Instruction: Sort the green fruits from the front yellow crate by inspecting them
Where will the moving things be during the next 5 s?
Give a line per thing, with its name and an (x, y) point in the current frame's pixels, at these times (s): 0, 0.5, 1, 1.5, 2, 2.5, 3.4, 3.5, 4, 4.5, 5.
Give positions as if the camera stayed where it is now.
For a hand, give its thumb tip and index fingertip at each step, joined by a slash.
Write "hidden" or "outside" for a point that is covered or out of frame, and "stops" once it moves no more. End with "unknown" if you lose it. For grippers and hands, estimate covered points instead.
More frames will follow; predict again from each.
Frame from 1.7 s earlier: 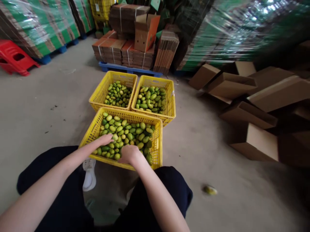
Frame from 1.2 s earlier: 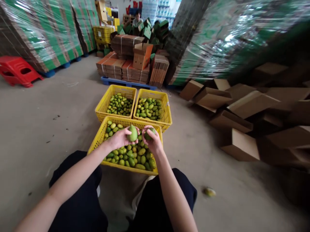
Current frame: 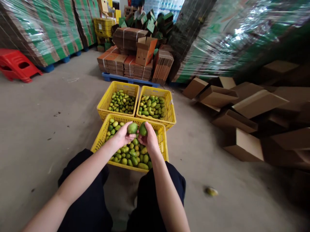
dark green mango: (133, 129) (133, 121) (126, 123) (122, 128) (120, 128) (121, 127) (119, 127) (118, 127) (120, 128) (121, 126) (127, 123)
oval green mango: (143, 130) (145, 123) (139, 127) (144, 131) (138, 132) (136, 134) (137, 133) (136, 134) (137, 135) (133, 128) (144, 123)
left hand: (134, 122)/(136, 127) (135, 125)/(136, 118) (124, 122)/(130, 116) (125, 116)/(125, 121) (122, 117)/(121, 119) (118, 119)/(124, 119) (120, 119)/(122, 120) (121, 117)/(121, 120) (118, 120)/(120, 119) (119, 121)/(122, 120) (133, 129)/(129, 118)
right hand: (145, 121)/(142, 127) (140, 126)/(143, 122) (136, 129)/(141, 121) (144, 125)/(144, 126) (139, 120)/(136, 127) (136, 122)/(134, 127) (137, 124)/(134, 126) (135, 125)/(135, 126) (137, 126)/(135, 127) (135, 127)/(135, 126) (138, 124)/(149, 122)

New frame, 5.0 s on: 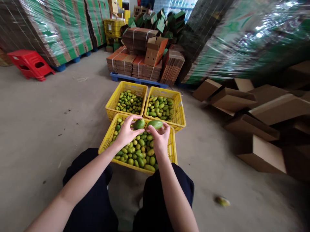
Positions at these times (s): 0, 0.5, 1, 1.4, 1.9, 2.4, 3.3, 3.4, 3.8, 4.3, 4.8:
dark green mango: (139, 124) (138, 124) (138, 122) (135, 122) (135, 124) (141, 125) (137, 126) (138, 128) (139, 123) (141, 121) (148, 126)
oval green mango: (155, 125) (148, 127) (149, 126) (148, 124) (151, 132) (154, 135) (156, 138) (162, 138) (163, 131) (163, 128) (167, 131)
left hand: (145, 131)/(140, 119) (141, 127)/(144, 120) (143, 127)/(142, 116) (131, 119)/(136, 116) (136, 117)/(138, 119) (139, 121)/(142, 120) (138, 120)/(139, 121) (139, 123)/(141, 122) (140, 113)/(141, 116) (142, 114)/(147, 112) (145, 117)/(149, 111)
right hand: (150, 126)/(161, 124) (146, 130)/(147, 122) (144, 131)/(151, 121) (148, 129)/(150, 118) (153, 122)/(150, 128) (159, 124)/(154, 130) (157, 130)/(157, 129) (162, 129)/(160, 129) (164, 123)/(163, 122) (166, 123)/(166, 118) (177, 125)/(172, 123)

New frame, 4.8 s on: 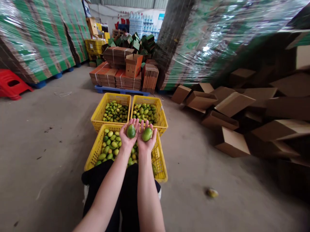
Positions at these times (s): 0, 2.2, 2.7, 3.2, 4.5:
right hand: (155, 127)/(151, 126) (135, 170)/(134, 167) (138, 170)/(137, 165) (140, 169)/(140, 166) (143, 157)/(144, 152)

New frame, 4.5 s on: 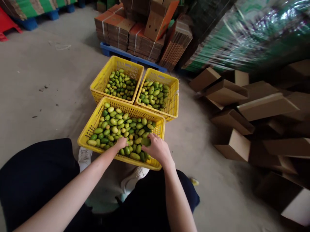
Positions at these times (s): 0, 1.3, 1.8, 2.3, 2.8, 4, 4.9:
pointed green mango: hidden (136, 117) (137, 124) (137, 117) (136, 114) (133, 110) (126, 114)
light green mango: (146, 142) (153, 125) (153, 129) (153, 121) (151, 120) (148, 118) (147, 124)
left hand: (130, 146)/(129, 143) (138, 113)/(137, 109) (140, 115)/(143, 116) (140, 122)/(145, 109) (137, 126)/(139, 103) (134, 116)/(132, 102) (130, 105)/(135, 108)
right hand: (143, 146)/(146, 140) (149, 131)/(158, 122) (161, 132)/(156, 125) (158, 128)/(157, 118) (156, 128)/(157, 116) (145, 120)/(151, 114) (153, 116)/(148, 116)

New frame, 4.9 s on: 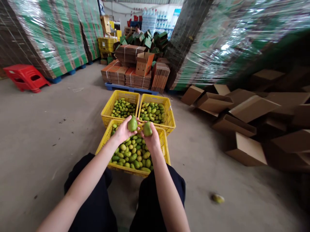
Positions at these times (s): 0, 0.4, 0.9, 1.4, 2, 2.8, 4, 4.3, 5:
left hand: (134, 118)/(138, 120) (131, 118)/(135, 121) (131, 118)/(131, 121) (130, 117)/(131, 120) (129, 116)/(134, 118) (140, 128)/(139, 121) (135, 120)/(138, 129) (139, 122)/(133, 116) (127, 114)/(133, 114)
right hand: (150, 123)/(147, 124) (150, 122)/(148, 124) (144, 125)/(143, 127) (149, 123)/(143, 125) (149, 123)/(143, 123) (144, 129)/(147, 124) (149, 123)/(144, 129) (150, 124)/(156, 124) (155, 122)/(152, 122)

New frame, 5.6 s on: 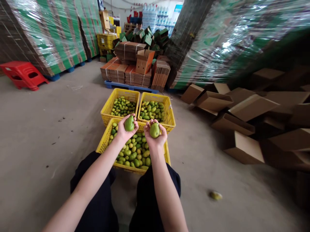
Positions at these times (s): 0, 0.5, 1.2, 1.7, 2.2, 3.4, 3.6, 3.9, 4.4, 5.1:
pointed green mango: (129, 124) (134, 123) (133, 127) (124, 129) (110, 123) hidden hidden hidden hidden hidden
light green mango: (155, 130) (147, 126) (146, 129) (132, 148) hidden hidden hidden hidden hidden hidden
yellow-green mango: hidden hidden hidden hidden hidden hidden hidden hidden (136, 155) (148, 144)
left hand: (131, 115)/(133, 115) (131, 115)/(137, 111) (132, 121)/(135, 115) (124, 125)/(124, 121) (109, 118)/(110, 114) (128, 135)/(127, 135) (128, 146)/(127, 143) (127, 146)/(126, 144) (135, 154)/(136, 152) (139, 137)/(137, 136)
right hand: (159, 125)/(156, 121) (154, 122)/(150, 117) (150, 125)/(148, 120) (128, 138)/(126, 139) (128, 120)/(126, 121) (138, 162)/(138, 158) (134, 165)/(133, 159) (133, 162)/(132, 157) (137, 160)/(136, 151) (146, 145)/(149, 143)

